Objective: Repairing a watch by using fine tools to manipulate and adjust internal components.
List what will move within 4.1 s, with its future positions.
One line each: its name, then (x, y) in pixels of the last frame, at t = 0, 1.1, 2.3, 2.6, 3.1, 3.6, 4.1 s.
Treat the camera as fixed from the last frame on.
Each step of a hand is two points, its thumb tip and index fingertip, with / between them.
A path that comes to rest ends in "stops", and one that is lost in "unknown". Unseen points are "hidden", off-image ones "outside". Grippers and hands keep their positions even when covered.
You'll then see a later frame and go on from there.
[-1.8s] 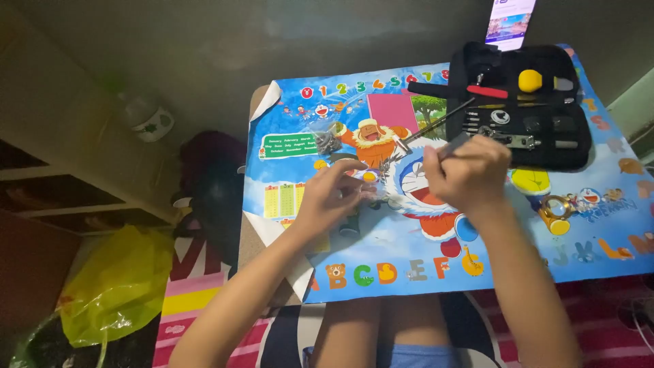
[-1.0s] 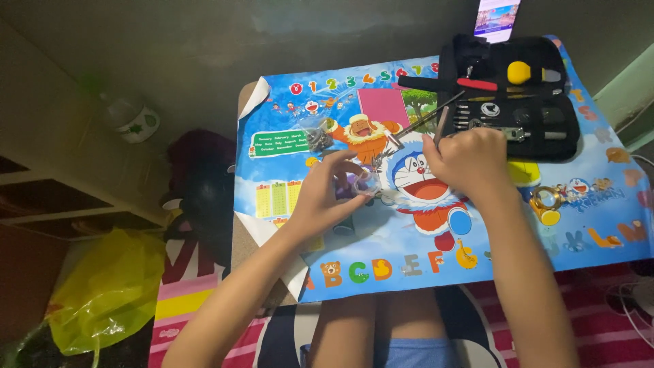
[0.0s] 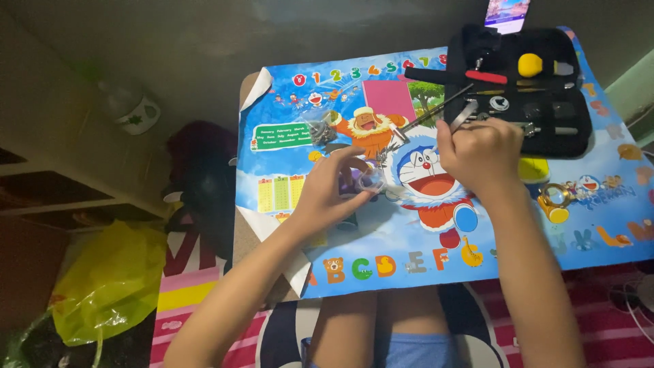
metal tweezers: (456, 123) (443, 118) (447, 119) (443, 118) (445, 117) (425, 126) (426, 124)
right hand: (436, 124)/(461, 157) (424, 126)/(449, 153) (429, 125)/(456, 158) (426, 124)/(450, 156) (428, 122)/(448, 155) (412, 128)/(436, 157) (411, 125)/(433, 159)

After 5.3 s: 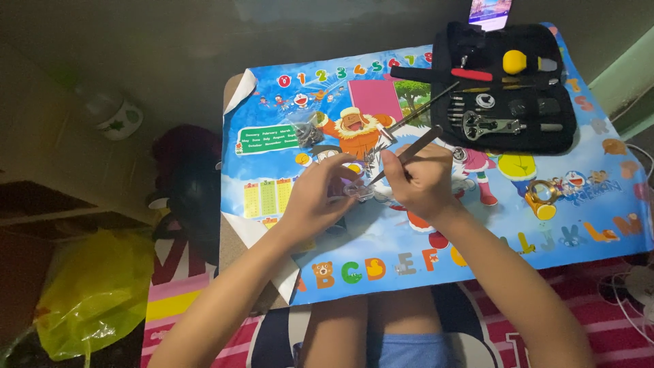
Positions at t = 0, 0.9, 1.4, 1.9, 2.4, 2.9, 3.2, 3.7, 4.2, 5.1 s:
metal tweezers: (405, 156) (400, 131) (399, 135) (449, 149) (405, 158) (396, 144) (391, 149) (393, 150) (396, 146) (419, 136)
left hand: (357, 196)/(355, 158) (357, 193)/(348, 154) (360, 194)/(350, 155) (362, 191)/(352, 150) (345, 185)/(349, 151) (345, 179)/(334, 174) (349, 180)/(335, 181) (344, 183)/(337, 180) (347, 187)/(337, 176) (349, 184)/(337, 174)
right hand: (382, 150)/(407, 190) (380, 133)/(412, 163) (384, 132)/(406, 165) (428, 138)/(420, 188) (383, 149)/(409, 193) (378, 142)/(409, 171) (374, 144)/(403, 170) (378, 148)/(409, 173) (381, 143)/(414, 169) (401, 135)/(408, 170)

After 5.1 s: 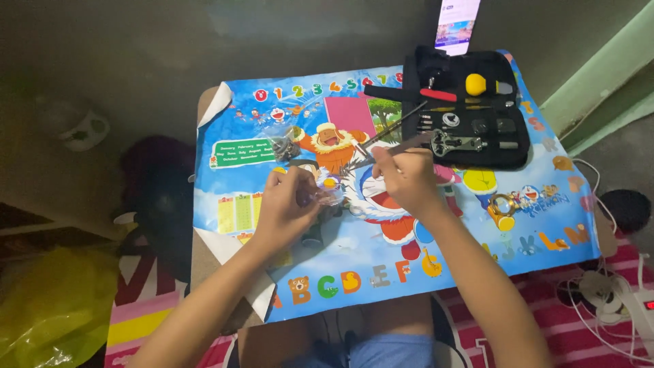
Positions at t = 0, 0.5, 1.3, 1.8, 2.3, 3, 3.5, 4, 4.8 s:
metal tweezers: (390, 152) (374, 176) (388, 175) (363, 172) (403, 158) (371, 185) (372, 169) (367, 169) (372, 179)
left hand: (324, 198)/(312, 188) (328, 199)/(319, 186) (329, 202)/(326, 190) (329, 199)/(322, 188) (330, 204)/(326, 190) (334, 204)/(331, 190) (328, 195)/(321, 182) (321, 191)/(309, 179) (328, 200)/(321, 180)
right hand: (374, 152)/(381, 184) (352, 172)/(363, 203) (363, 168)/(395, 195) (351, 168)/(382, 191) (380, 152)/(391, 190) (344, 189)/(377, 204) (354, 169)/(387, 190) (352, 167)/(383, 190) (349, 174)/(374, 204)

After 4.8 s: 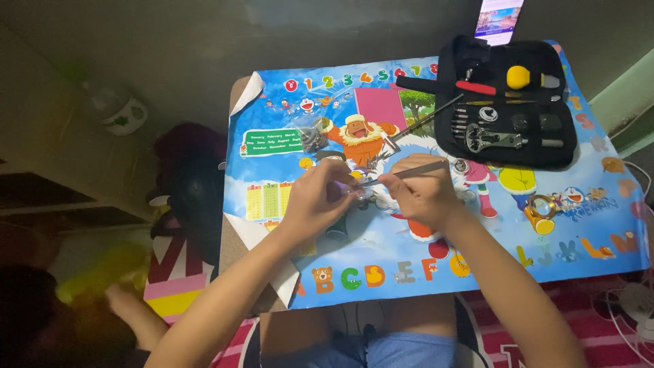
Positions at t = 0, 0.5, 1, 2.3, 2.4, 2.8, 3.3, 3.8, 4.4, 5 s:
metal tweezers: (403, 174) (426, 159) (396, 158) (403, 170) (406, 169) (399, 152) (407, 150) (418, 159) (400, 169) (395, 159)
small clear plastic parts container: (354, 187) (354, 187) (351, 184) (350, 184) (350, 184) (348, 182) (348, 179) (346, 176) (346, 181) (339, 171)
left hand: (354, 193)/(348, 172) (346, 193)/(343, 176) (344, 190)/(342, 173) (352, 189)/(341, 170) (354, 190)/(340, 173) (348, 188)/(331, 174) (349, 189)/(333, 163) (352, 187)/(333, 161) (350, 184)/(337, 167) (341, 177)/(328, 169)
right hand: (379, 167)/(402, 200) (400, 153)/(417, 188) (380, 153)/(415, 183) (381, 166)/(403, 198) (381, 164)/(402, 198) (386, 149)/(417, 181) (393, 145)/(414, 181) (397, 153)/(405, 194) (386, 162)/(391, 194) (377, 151)/(401, 180)

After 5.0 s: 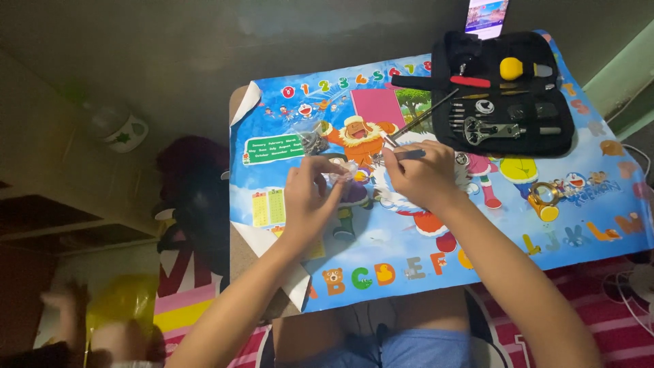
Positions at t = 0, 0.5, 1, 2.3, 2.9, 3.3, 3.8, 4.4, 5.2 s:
metal tweezers: (399, 156) (443, 153) (421, 171) (417, 167) (410, 160) (404, 170) (393, 161) (403, 169) (395, 159)
small clear plastic parts container: (344, 172) (348, 175) (354, 182) (343, 173) (342, 170) (347, 182) (346, 170) (352, 177) (344, 167)
left hand: (347, 178)/(333, 171) (353, 182)/(342, 156) (351, 187)/(343, 176) (346, 176)/(325, 179) (346, 177)/(323, 175) (353, 183)/(335, 179) (351, 179)/(327, 166) (353, 181)/(334, 163) (351, 174)/(322, 156)
right hand: (380, 150)/(406, 177) (427, 138)/(427, 184) (399, 157)/(418, 192) (388, 160)/(413, 191) (393, 153)/(413, 186) (382, 158)/(409, 193) (378, 156)/(408, 186) (379, 155)/(407, 189) (381, 152)/(407, 179)

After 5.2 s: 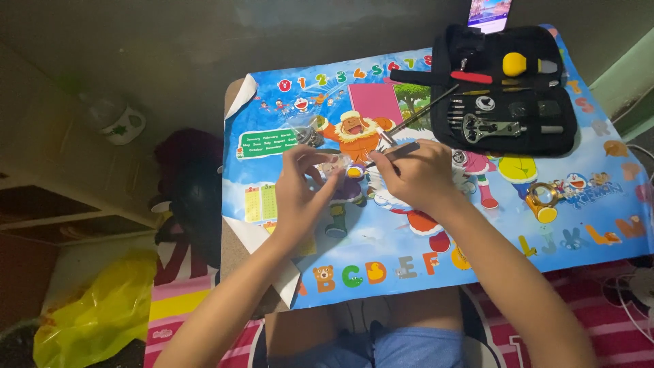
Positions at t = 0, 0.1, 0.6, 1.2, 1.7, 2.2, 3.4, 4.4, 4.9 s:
metal tweezers: (389, 156) (390, 156) (402, 151) (405, 156) (401, 145) (389, 153) (416, 165) (380, 173) (374, 177)
small clear plastic parts container: (336, 164) (336, 163) (339, 168) (343, 170) (341, 169) (343, 172) (347, 174) (308, 150) (317, 162)
left hand: (343, 171)/(314, 152) (343, 171)/(316, 152) (344, 176)/(321, 155) (343, 176)/(323, 156) (342, 175)/(325, 157) (343, 179)/(327, 160) (351, 181)/(331, 159) (313, 155)/(288, 150) (324, 163)/(298, 153)
right hand: (374, 150)/(401, 178) (376, 153)/(405, 181) (386, 146)/(406, 178) (381, 149)/(397, 179) (385, 141)/(409, 177) (375, 149)/(403, 181) (396, 151)/(397, 189) (357, 171)/(387, 191) (353, 172)/(382, 195)

